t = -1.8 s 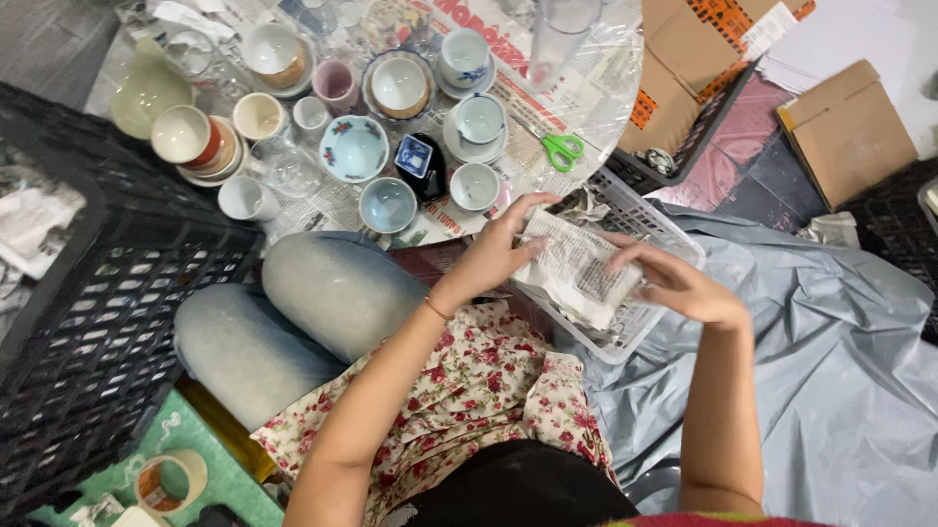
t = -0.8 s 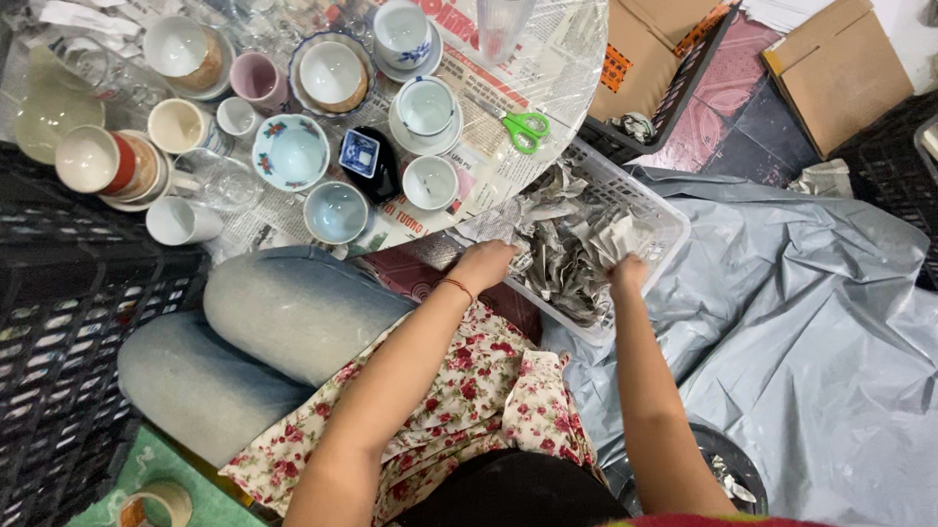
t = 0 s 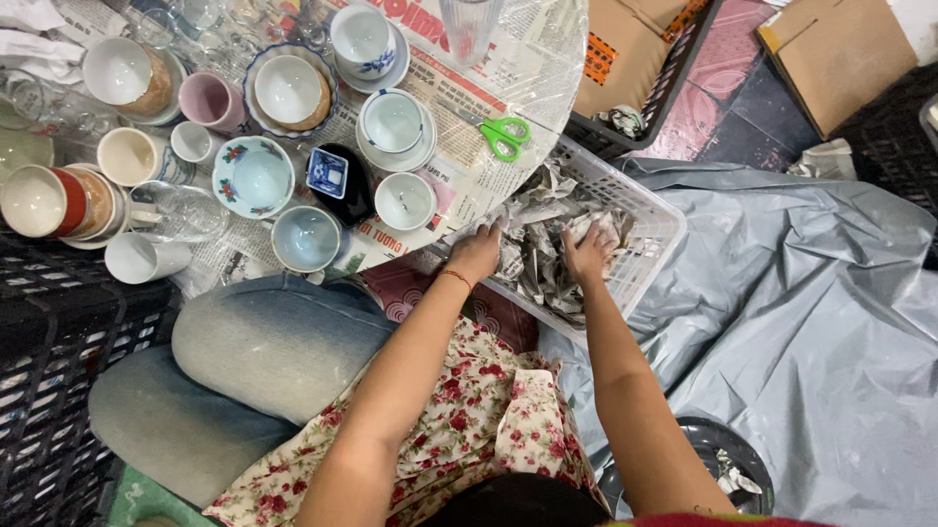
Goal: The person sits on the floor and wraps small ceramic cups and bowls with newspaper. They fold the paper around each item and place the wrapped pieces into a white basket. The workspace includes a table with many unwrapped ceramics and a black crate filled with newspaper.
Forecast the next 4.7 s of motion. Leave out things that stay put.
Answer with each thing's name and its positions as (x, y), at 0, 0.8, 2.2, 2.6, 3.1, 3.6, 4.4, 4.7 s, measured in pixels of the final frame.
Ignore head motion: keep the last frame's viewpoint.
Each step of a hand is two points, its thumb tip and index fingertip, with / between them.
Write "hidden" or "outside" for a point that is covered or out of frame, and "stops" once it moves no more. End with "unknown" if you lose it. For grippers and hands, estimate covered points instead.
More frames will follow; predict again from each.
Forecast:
folded newspaper piece with dense text: (595, 228) (616, 228) (614, 249) hidden hidden hidden hidden hidden
small crumpled newspaper piece: hidden hidden (551, 224) (564, 236) (507, 263) (608, 215) (601, 225) (600, 240)
left hand: (492, 254)/(499, 219) (491, 249)/(501, 225) (532, 231)/(529, 221) (539, 227)/(530, 201) (480, 266)/(498, 242) (522, 241)/(535, 223) (503, 266)/(504, 253) (473, 245)/(471, 228)
right hand: (559, 225)/(602, 214) (617, 244)/(631, 219) (561, 222)/(559, 210) (604, 238)/(592, 227) (549, 290)/(535, 259) (652, 248)/(632, 227) (574, 239)/(600, 242) (566, 238)/(591, 218)

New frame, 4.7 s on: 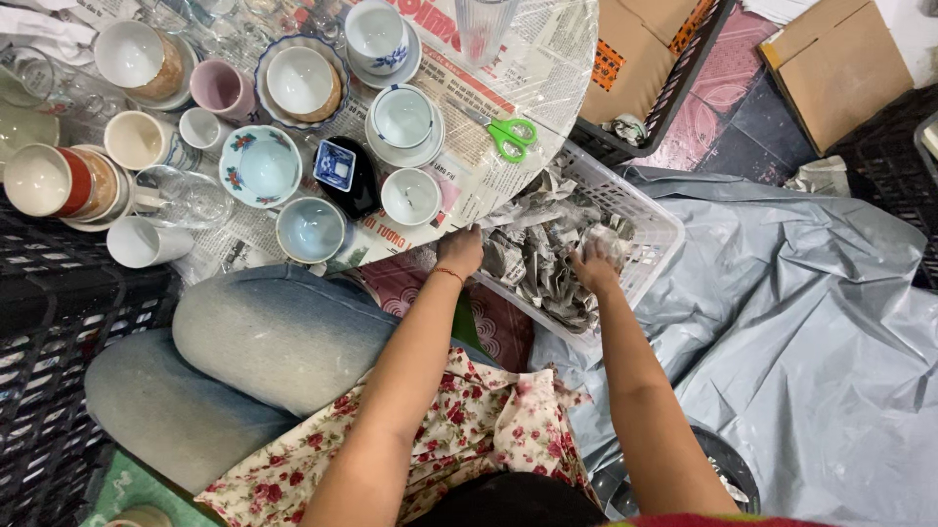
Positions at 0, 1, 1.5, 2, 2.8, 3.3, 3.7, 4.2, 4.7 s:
newspaper sheet with green and red print: hidden hidden (524, 241) (582, 241) (400, 299) (394, 323) (389, 308) (390, 301) (415, 324)
left hand: (476, 245)/(474, 227) (519, 227)/(527, 212) (481, 234)/(480, 226) (560, 253)/(559, 224) (330, 272)/(327, 250) (322, 271)/(322, 257) (374, 317)/(378, 283) (378, 321)/(354, 269) (368, 342)/(302, 282)
right hand: (568, 241)/(592, 222) (552, 232)/(548, 212) (516, 252)/(515, 245) (635, 209)/(600, 206) (466, 267)/(459, 251) (437, 289)/(438, 289) (450, 311)/(424, 272) (390, 315)/(448, 222) (477, 316)/(475, 262)

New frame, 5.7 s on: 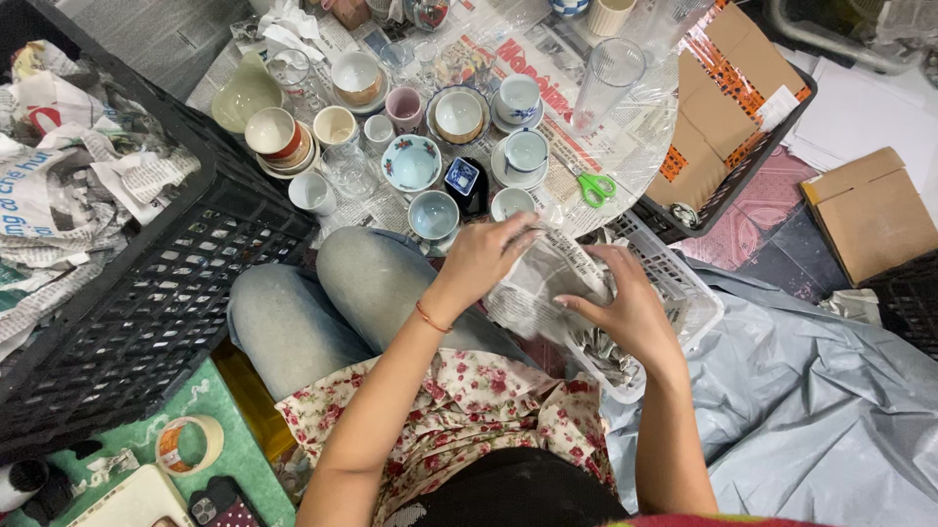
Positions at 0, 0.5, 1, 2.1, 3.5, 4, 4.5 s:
newspaper sheet with green and red print: (545, 281) (568, 244) (578, 308) (672, 314) (592, 304) stops
left hand: (538, 241)/(535, 220) (538, 281)/(508, 193) (538, 296)/(557, 297) (569, 299)/(584, 272) (409, 166)/(413, 162) outside outside
right hand: (560, 299)/(585, 247) (601, 242)/(599, 237) (621, 294)/(620, 306) (634, 315)/(658, 303) (412, 209)/(407, 187) outside outside

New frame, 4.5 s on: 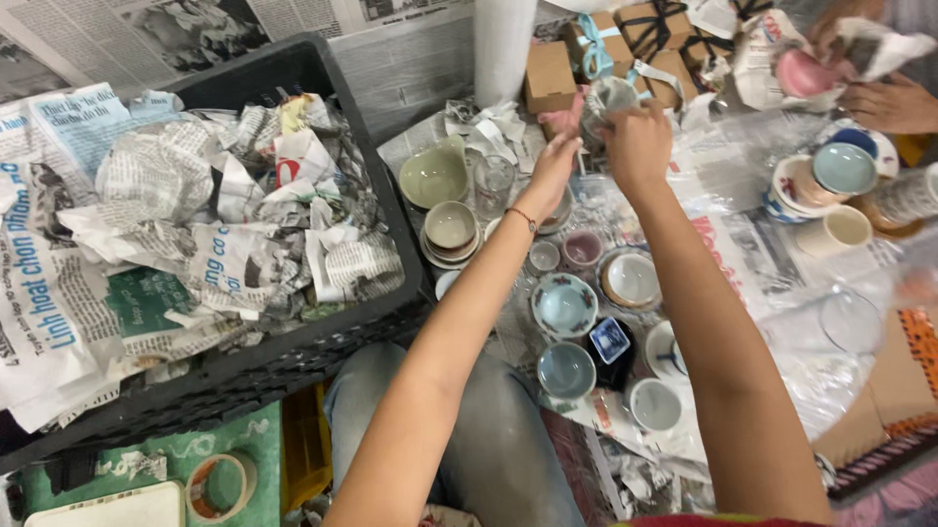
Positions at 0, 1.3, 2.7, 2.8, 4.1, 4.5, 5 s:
large newspaper sheet with photos: (608, 111) (479, 367) (485, 410) (492, 408) (492, 327) (638, 435) (527, 348)
brown ceramic cup: hidden hidden hidden hidden (529, 366) (695, 480) (731, 442)
left hand: (578, 138)/(583, 124) (454, 305)/(484, 288) (474, 314)/(504, 312) (472, 316)/(505, 317) (503, 325)/(529, 319) (573, 379)/(589, 368) (538, 356)/(568, 358)
right hand: (600, 136)/(609, 126) (500, 382)/(498, 358) (549, 377)/(562, 333) (564, 379)/(604, 324) (518, 423)/(520, 379) (716, 470)/(712, 425) (756, 448)/(757, 426)

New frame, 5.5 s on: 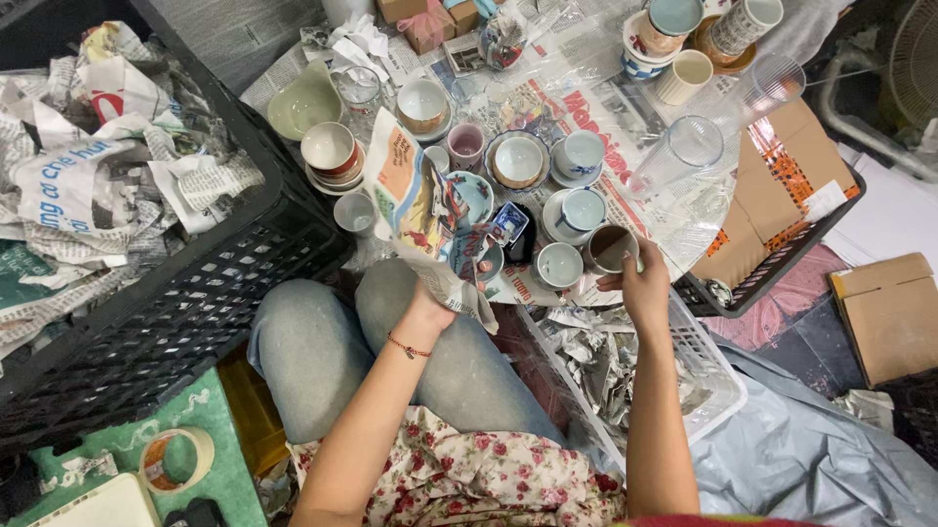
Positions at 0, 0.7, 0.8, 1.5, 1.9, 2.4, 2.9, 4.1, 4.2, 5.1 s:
large newspaper sheet with photos: (425, 217) (548, 246) (562, 253) (621, 250) (611, 270) (548, 256) (524, 320) (563, 371) (566, 360) (604, 369)
left hand: (447, 246)/(473, 243) (497, 238)/(484, 218) (514, 243)/(492, 212) (531, 292)/(517, 222) (526, 320)/(535, 270) (479, 312)/(492, 272) (470, 283)/(455, 240) (501, 328)/(521, 334) (508, 326)/(530, 314) (578, 331)/(586, 306)
right hand: (628, 252)/(626, 239) (534, 350)/(576, 273) (535, 313)/(550, 284) (670, 292)/(693, 275) (631, 354)/(661, 296) (616, 321)/(621, 294) (579, 285)/(612, 267) (599, 376)/(586, 377) (613, 376)/(590, 373) (656, 408)/(633, 335)

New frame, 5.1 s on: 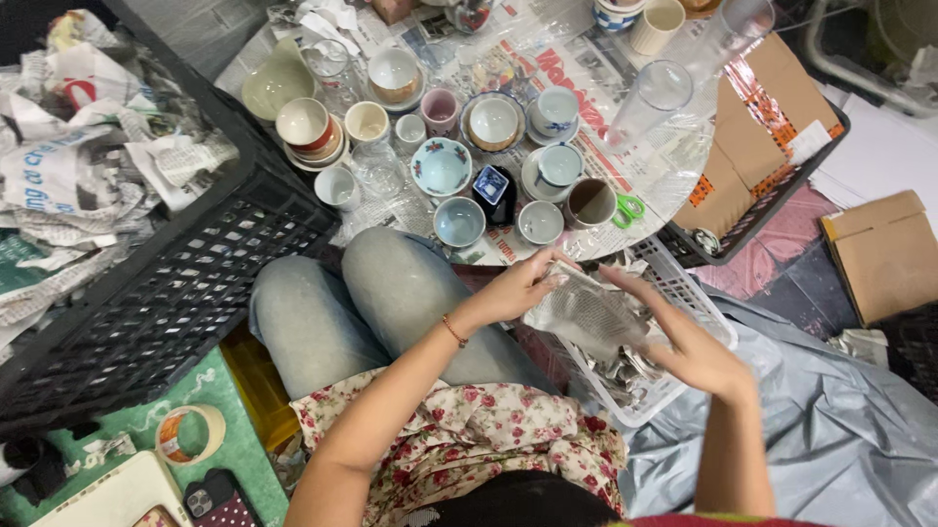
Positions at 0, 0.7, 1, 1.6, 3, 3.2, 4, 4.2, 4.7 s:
large newspaper sheet with photos: (589, 310) (623, 341) (681, 329) (684, 332) hidden hidden hidden hidden hidden
left hand: (564, 278)/(571, 254) (655, 301)/(648, 288) (676, 297)/(679, 281) (588, 327)/(620, 295) outside outside (423, 7)/outside stops
right hand: (638, 339)/(613, 271) (654, 337)/(649, 343) (708, 345)/(709, 343) (651, 325)/(693, 331) outside outside (466, 2)/outside (464, 0)/outside (474, 10)/outside

